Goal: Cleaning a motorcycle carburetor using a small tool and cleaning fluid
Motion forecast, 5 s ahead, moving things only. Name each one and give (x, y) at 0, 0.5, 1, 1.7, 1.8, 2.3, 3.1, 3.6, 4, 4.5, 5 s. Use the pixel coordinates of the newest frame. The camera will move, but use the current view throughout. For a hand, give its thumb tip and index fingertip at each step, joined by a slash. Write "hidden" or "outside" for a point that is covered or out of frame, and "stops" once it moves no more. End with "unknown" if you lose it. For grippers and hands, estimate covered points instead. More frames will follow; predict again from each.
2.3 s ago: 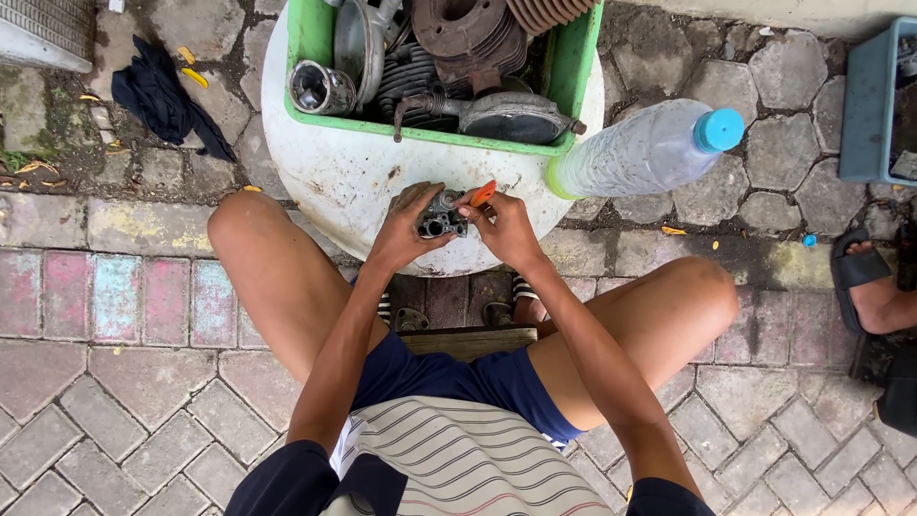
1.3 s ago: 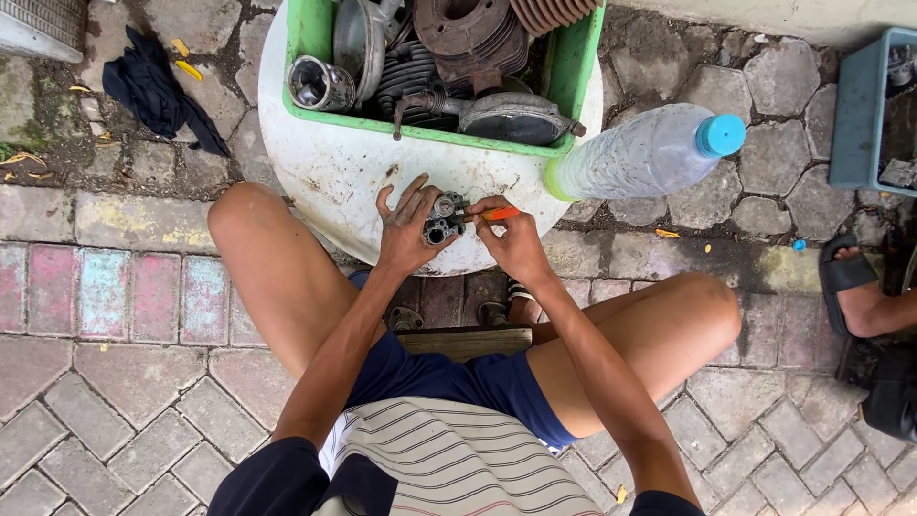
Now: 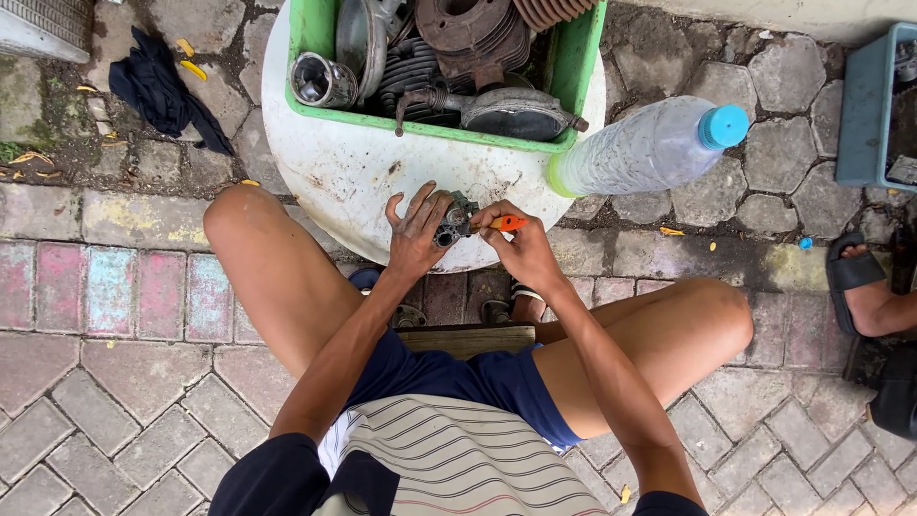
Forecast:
small metal carburetor: (453, 221) (441, 206) (442, 205) (457, 211) (457, 211) (457, 211) (441, 209) (438, 207) stops
small brush with orange-tipped handle: (497, 224) (496, 212) (468, 223) (532, 157) (585, 134) (583, 200) (388, 223) (397, 219) (396, 218) (388, 223) (392, 226)
clear plastic bottle with blue cap: (645, 149) (645, 149) (645, 149) (645, 149) (634, 151) (624, 193) (595, 176) (594, 164) (615, 162) (594, 167) (585, 177)
left hand: (461, 230)/(452, 199) (460, 219)/(435, 178) (434, 221)/(456, 199) (580, 181)/(551, 124) (634, 217)/(592, 113) (644, 233)/(595, 199) (421, 221)/(413, 212) (426, 216)/(417, 204) (426, 209)/(413, 202) (409, 214)/(412, 223) (410, 222)/(414, 230)
right hand: (482, 228)/(480, 225) (490, 217)/(485, 209) (462, 246)/(460, 236) (677, 218)/(724, 172) (668, 205)/(662, 167) (643, 199)/(630, 182) (592, 180)/(617, 184) (568, 179)/(599, 173) (582, 178)/(615, 178) (559, 182)/(607, 175) (538, 195)/(598, 181)

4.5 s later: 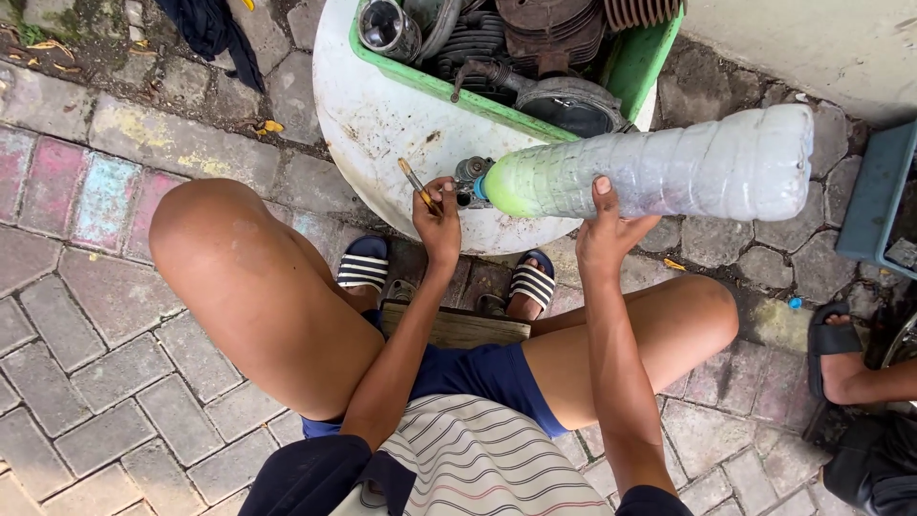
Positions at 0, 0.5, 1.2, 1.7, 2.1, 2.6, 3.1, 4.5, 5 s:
small brush with orange-tipped handle: (420, 188) (423, 192) (429, 190) (428, 194) (432, 184) (431, 179) (448, 177) (755, 128) (596, 153)
clear plastic bottle with blue cap: (645, 172) (637, 178) (637, 190) (651, 184) (680, 190) (677, 184) (676, 192) (710, 161) (695, 167)
left hand: (443, 184)/(443, 193) (442, 192)/(444, 201) (443, 206)/(442, 208) (444, 201)/(442, 196) (463, 190)/(447, 188) (463, 179)/(457, 168) (478, 176)/(465, 187) (767, 163)/(792, 102) (609, 145)/(649, 145)
right hand: (605, 181)/(654, 184) (583, 187)/(647, 186) (560, 194)/(635, 183) (581, 187)/(656, 179) (626, 189)/(684, 193) (626, 207)/(666, 209) (622, 207)/(658, 206) (682, 197)/(637, 207) (759, 254)/(791, 230)

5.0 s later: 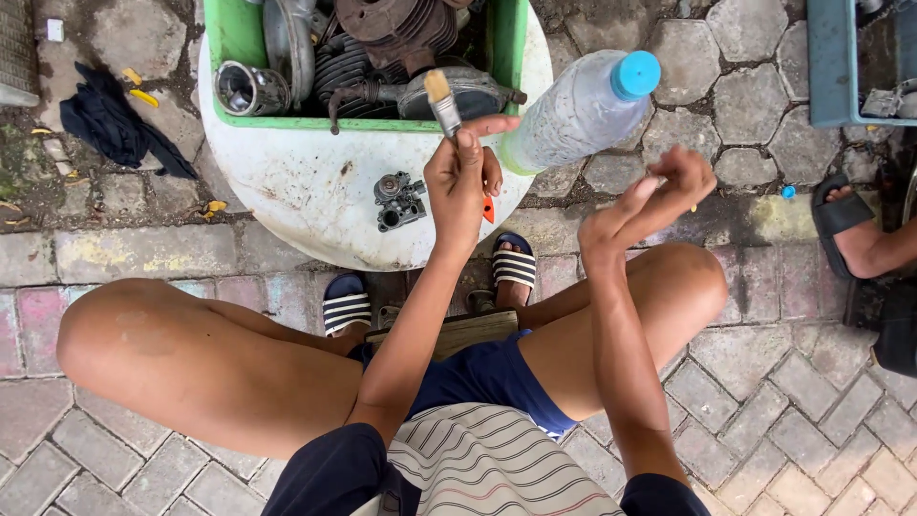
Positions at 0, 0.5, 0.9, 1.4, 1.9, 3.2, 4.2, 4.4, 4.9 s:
small brush with orange-tipped handle: (457, 140) (454, 227) (455, 195) (433, 189) (434, 186) (444, 184) (448, 198) (454, 190) (452, 190)
left hand: (463, 129)/(507, 113) (431, 205)/(467, 182) (402, 230)/(411, 224) (412, 228)/(380, 167) (412, 227)/(388, 168) (407, 211)/(389, 168) (388, 189)/(369, 190) stops
right hand: (654, 182)/(680, 146) (463, 248)/(464, 216) (463, 177)/(443, 191) (417, 175)/(407, 195) (413, 165)/(410, 193) (427, 167)/(432, 196) (434, 178)/(433, 209) (451, 170)/(439, 195) (460, 169)/(444, 192)

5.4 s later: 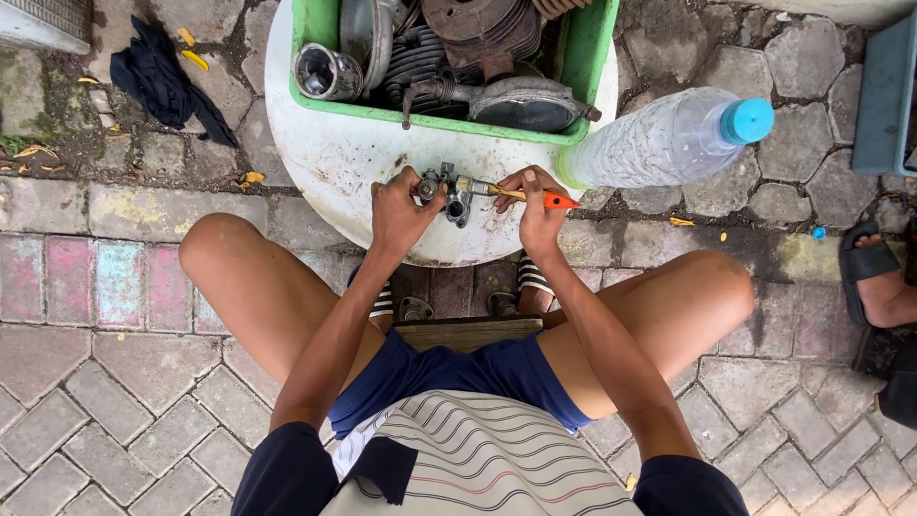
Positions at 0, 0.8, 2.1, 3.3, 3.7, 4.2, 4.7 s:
small brush with orange-tipped handle: (516, 193) (513, 187) (509, 193) (526, 196) (529, 197) (526, 200) (516, 215)
left hand: (441, 187)/(421, 193) (451, 185)/(430, 189) (443, 201)/(444, 168) (446, 199)/(442, 159) (450, 196)/(445, 153) (448, 199)/(438, 160) (455, 201)/(438, 159)
right hand: (528, 170)/(506, 191) (517, 169)/(499, 182) (499, 174)/(485, 189) (527, 180)/(508, 197) (533, 181)/(510, 195) (529, 182)/(511, 199) (519, 192)/(497, 212)

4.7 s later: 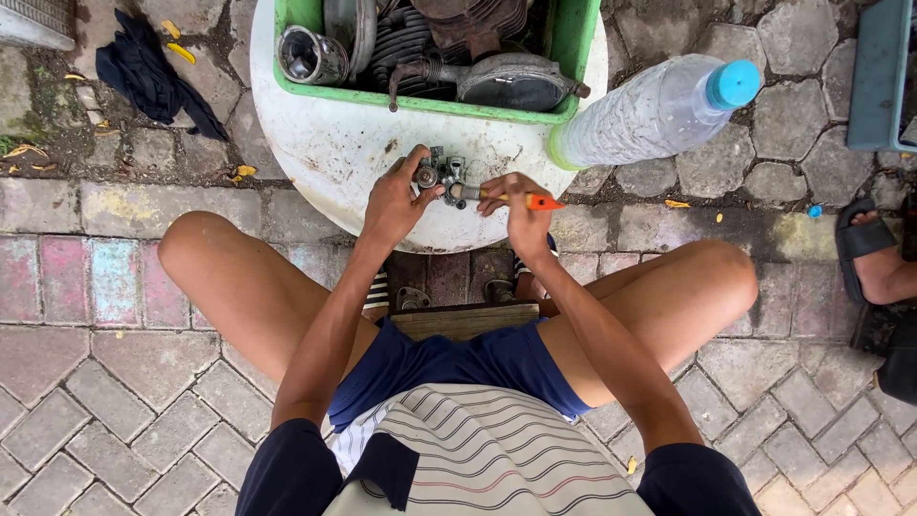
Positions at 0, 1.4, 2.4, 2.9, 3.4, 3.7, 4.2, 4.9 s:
small brush with orange-tipped handle: (507, 198) (463, 253) (505, 229) (533, 203) (524, 206) (519, 210) (506, 212) (510, 219)
left hand: (447, 186)/(429, 144) (456, 267)/(434, 201) (439, 204)/(429, 158) (458, 198)/(433, 159) (447, 202)/(433, 163) (448, 199)/(433, 165) (435, 195)/(435, 158) (430, 202)/(433, 163)
right hand: (510, 173)/(489, 195) (449, 238)/(452, 233) (499, 215)/(489, 216) (514, 194)/(522, 190) (511, 194)/(499, 186) (508, 200)/(497, 193) (501, 201)/(488, 197) (500, 206)/(487, 200)

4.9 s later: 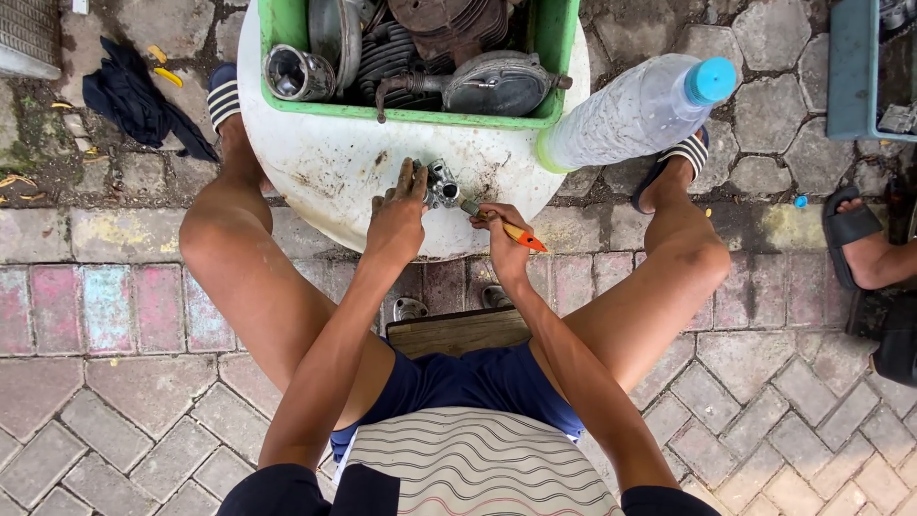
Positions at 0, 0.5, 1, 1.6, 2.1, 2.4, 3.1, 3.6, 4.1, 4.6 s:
small brush with orange-tipped handle: (503, 225) (502, 227) (484, 246) (484, 247) (491, 235) (492, 235) (497, 232) (481, 240) (479, 217) (485, 217)
left hand: (423, 212)/(424, 174) (408, 217)/(428, 176) (419, 208)/(428, 174) (418, 208)/(431, 178) (417, 204)/(434, 178) (418, 197)/(438, 184) (422, 197)/(443, 186) (418, 197)/(431, 178) (425, 210)/(424, 198) (428, 226)/(416, 200)
right hand: (492, 212)/(479, 208) (492, 214)/(480, 205) (476, 226)/(465, 214) (473, 227)/(463, 216) (482, 217)/(468, 208) (478, 219)/(467, 208) (482, 214)/(468, 202) (459, 219)/(449, 210) (454, 205)/(441, 198) (468, 198)/(450, 191)

